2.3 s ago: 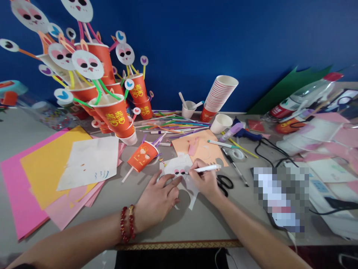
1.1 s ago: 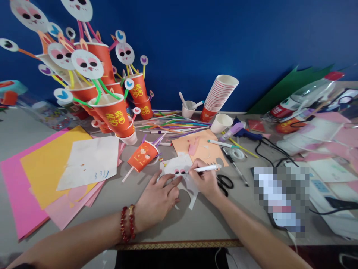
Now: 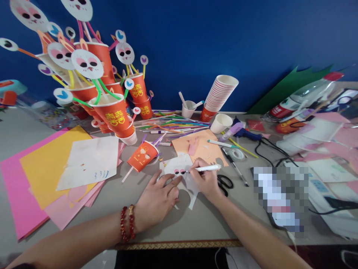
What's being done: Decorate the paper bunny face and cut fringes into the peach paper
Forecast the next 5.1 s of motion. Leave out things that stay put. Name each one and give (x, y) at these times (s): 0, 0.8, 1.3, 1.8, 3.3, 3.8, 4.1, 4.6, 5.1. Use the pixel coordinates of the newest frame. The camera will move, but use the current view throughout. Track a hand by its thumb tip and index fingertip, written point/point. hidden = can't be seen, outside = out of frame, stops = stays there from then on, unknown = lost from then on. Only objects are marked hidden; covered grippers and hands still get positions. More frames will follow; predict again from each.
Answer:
white marker with black tip: (206, 169) (205, 169) (204, 169) (206, 169) (211, 168) (206, 169) (209, 168) (210, 189) (197, 191)
left hand: (179, 197)/(177, 193) (178, 197)/(177, 193) (178, 197)/(177, 193) (178, 197)/(177, 193) (177, 197)/(176, 193) (177, 196)/(176, 195) (176, 195)/(177, 195) (172, 187)/(174, 186) (176, 192)/(175, 191)
right hand: (191, 168)/(195, 174) (192, 168)/(195, 174) (192, 168)/(195, 174) (192, 168)/(195, 174) (194, 165)/(196, 168) (191, 170)/(195, 175) (193, 167)/(195, 171) (190, 187)/(193, 190) (182, 194)/(180, 191)

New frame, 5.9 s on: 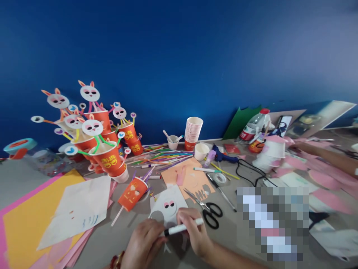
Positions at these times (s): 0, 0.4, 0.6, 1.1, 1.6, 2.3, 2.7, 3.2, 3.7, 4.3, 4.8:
white marker with black tip: (182, 228) (198, 195) (196, 176) (191, 177) stops
black gel pen with clear barrel: (222, 193) (222, 193) (222, 193) (222, 193) (222, 193) (222, 193) (222, 193) (222, 193) (222, 193) (213, 188) (178, 249)
left hand: (166, 238)/(169, 231) (165, 234)/(167, 223) (166, 239)/(170, 241) (166, 241)/(168, 246) (166, 243)/(168, 249) (165, 240)/(168, 244) (165, 235)/(172, 228) (165, 236)/(172, 228) (166, 238)/(173, 227) (163, 238)/(173, 225) (167, 241)/(162, 248)
right hand: (180, 210)/(187, 229) (198, 188)/(195, 196) (195, 177)/(192, 174) (193, 181)/(190, 180) (186, 185)/(183, 185) (195, 178)/(191, 177) (193, 179)/(190, 177) (198, 175)/(196, 172) (214, 170)/(213, 173) (216, 194)/(218, 197) (188, 240)/(192, 242)

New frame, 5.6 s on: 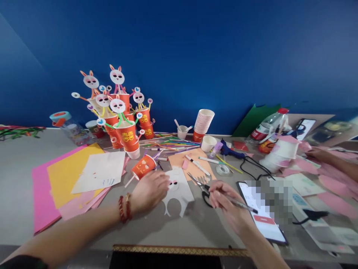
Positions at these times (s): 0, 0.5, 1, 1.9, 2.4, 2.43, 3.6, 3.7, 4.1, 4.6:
black gel pen with clear barrel: (235, 202) (184, 173) (182, 170) stops
left hand: (167, 187)/(172, 183) (170, 207)/(174, 198) (171, 209)/(174, 195) stops
right hand: (215, 189)/(210, 191) (178, 182)/(178, 183) (180, 182)/(181, 187) stops

